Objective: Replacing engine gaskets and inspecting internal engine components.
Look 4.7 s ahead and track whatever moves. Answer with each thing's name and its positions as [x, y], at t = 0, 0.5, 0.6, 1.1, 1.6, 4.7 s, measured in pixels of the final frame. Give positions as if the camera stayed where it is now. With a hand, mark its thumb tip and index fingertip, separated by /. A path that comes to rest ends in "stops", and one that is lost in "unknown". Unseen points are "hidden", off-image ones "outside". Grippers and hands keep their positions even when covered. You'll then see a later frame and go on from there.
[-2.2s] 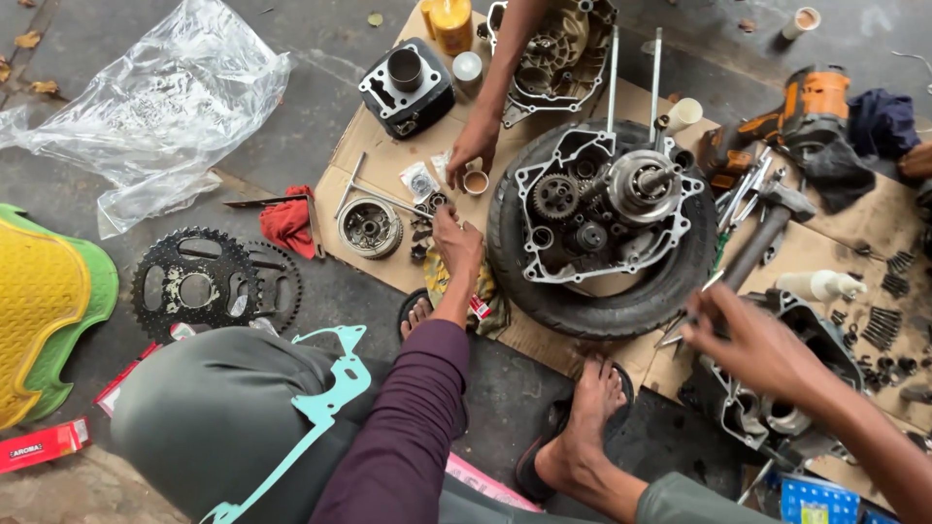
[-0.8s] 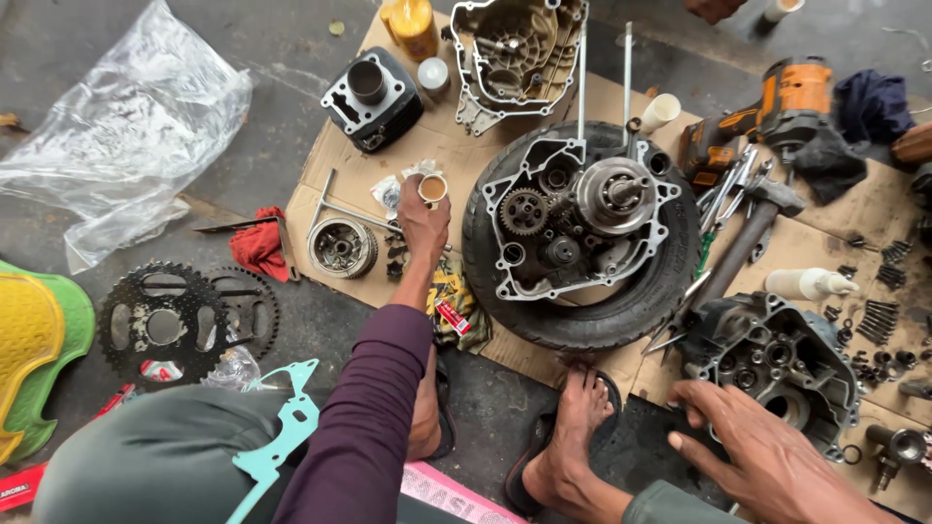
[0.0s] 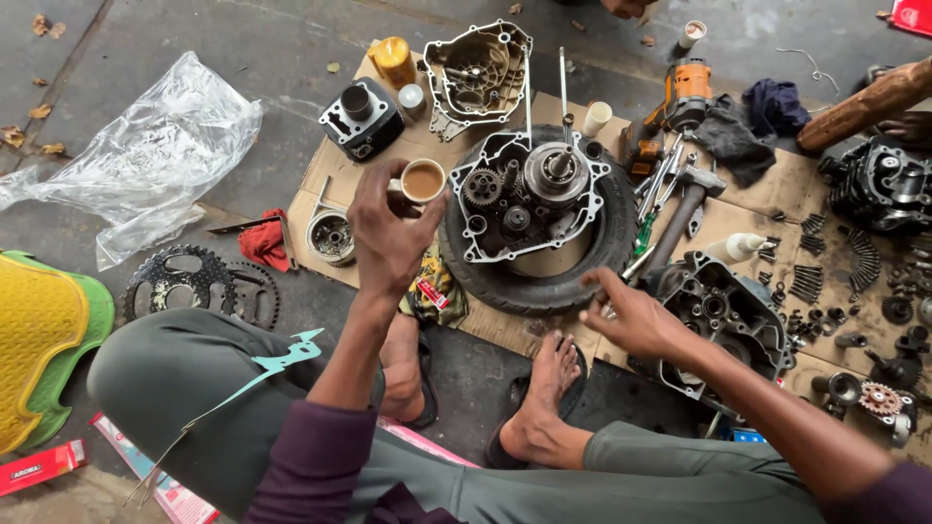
small white cup of tea: [422, 180] [422, 268] [427, 277] [479, 396] hidden hidden
left hand: [448, 193]/[411, 166] [446, 283]/[407, 243] [454, 298]/[418, 254] [471, 427]/[472, 347] [486, 502]/[520, 482] unknown
right hand: [583, 316]/[589, 285] [547, 277]/[559, 246] [546, 276]/[561, 243] [524, 304]/[557, 259] [526, 311]/[558, 264] [502, 311]/[514, 263]

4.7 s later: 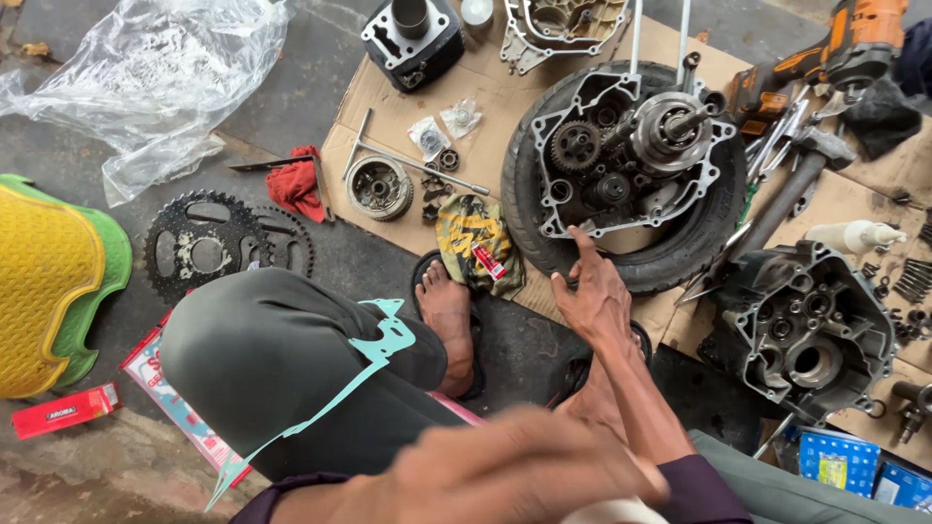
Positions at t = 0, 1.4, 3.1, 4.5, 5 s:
small white cup of tea: hidden [530, 405] hidden hidden [470, 419]
right hand: [558, 279]/[576, 226] [551, 281]/[565, 240] [552, 271]/[557, 215] stops

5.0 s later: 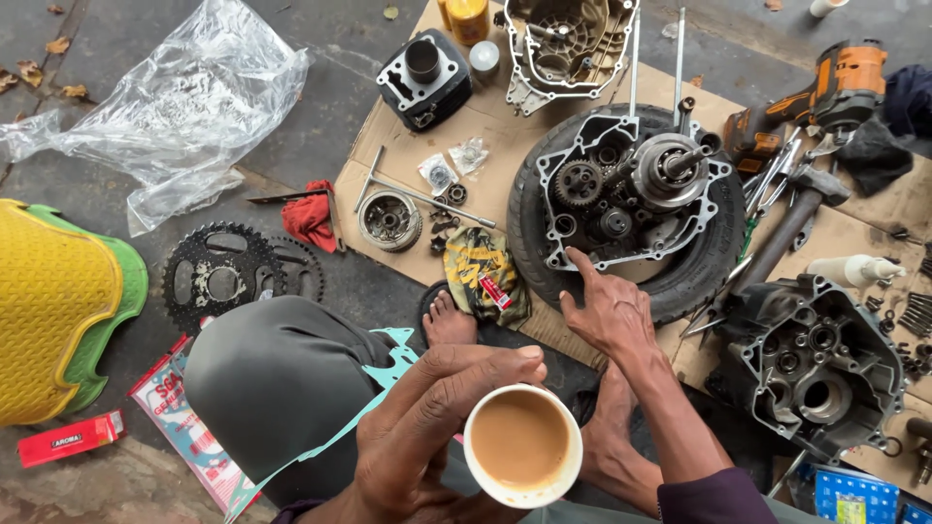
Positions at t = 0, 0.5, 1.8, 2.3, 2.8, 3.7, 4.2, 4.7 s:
small white cup of tea: [521, 444] [521, 426] [507, 405] [507, 400] [505, 397] [510, 401] [506, 398] [493, 406]
left hand: [548, 480]/[516, 358] [557, 437]/[516, 339] [540, 424]/[504, 325] [539, 425]/[504, 323] [538, 422]/[503, 320] [537, 422]/[507, 323] [541, 424]/[502, 318] [527, 427]/[491, 331]
right hand: [564, 297]/[572, 246] [566, 298]/[570, 246] [570, 274]/[554, 216] [572, 282]/[552, 222] [567, 284]/[548, 227] [570, 279]/[552, 223] [579, 265]/[572, 229] [558, 256]/[547, 194]

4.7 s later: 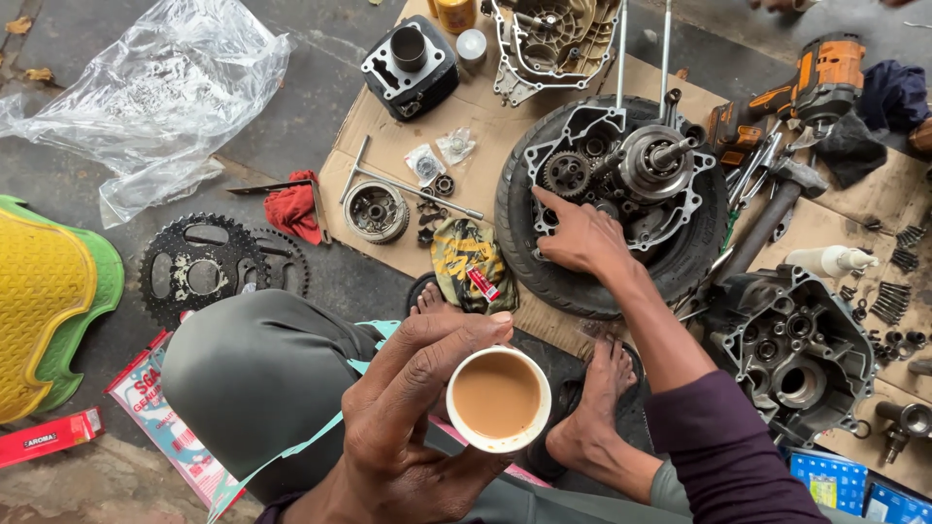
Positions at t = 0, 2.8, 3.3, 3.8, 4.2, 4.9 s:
small white cup of tea: [498, 399] hidden hidden hidden [431, 450] [388, 433]
right hand: [554, 248]/[542, 186] [678, 381]/[657, 340] [674, 385]/[653, 342] [620, 377]/[612, 339] [479, 299]/[485, 287] [501, 307]/[494, 280]

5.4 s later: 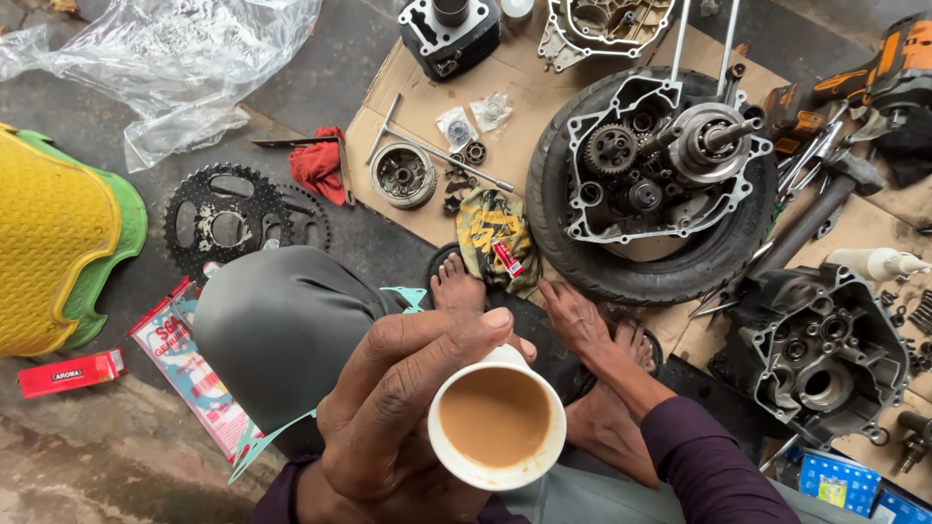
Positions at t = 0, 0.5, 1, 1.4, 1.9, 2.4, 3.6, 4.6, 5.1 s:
small white cup of tea: [497, 424] [496, 422] [484, 420] [498, 418] [574, 436] [561, 341] [515, 349] [492, 320] [497, 317]
small red sealant tube: [507, 258] [504, 256] [504, 262] [588, 304] [662, 289] [655, 286] [651, 259] [588, 134] [589, 131]
left hand: [534, 390]/[492, 317] [541, 398]/[491, 319] [539, 399]/[483, 321] [559, 429]/[498, 337] [637, 454]/[578, 341] [614, 362]/[566, 264] [563, 367]/[510, 283] [528, 334]/[466, 245] [526, 335]/[469, 241]
right hand: [548, 303]/[543, 281] [508, 271]/[511, 247] [507, 268]/[512, 228] [582, 298]/[570, 259] [659, 280]/[644, 238] [651, 271]/[632, 242] [637, 242]/[607, 229] [604, 152]/[575, 110] [599, 144]/[587, 121]

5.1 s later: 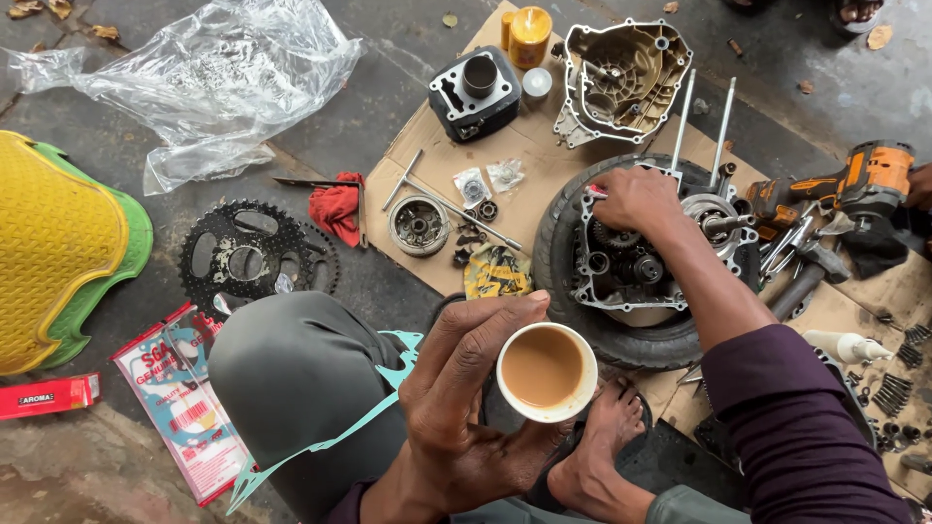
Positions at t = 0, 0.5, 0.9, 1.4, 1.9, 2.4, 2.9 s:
small white cup of tea: [546, 371] [549, 364] [550, 359] stops
small red sealant tube: [597, 192] [596, 198] [595, 203] [597, 210] [599, 212] [604, 214] [602, 220]
right hand: [606, 205]/[596, 182] [607, 211]/[591, 189] [611, 215]/[605, 205] [612, 223]/[606, 213] [613, 226]/[602, 210] [618, 230]/[593, 206] [622, 238]/[590, 212]

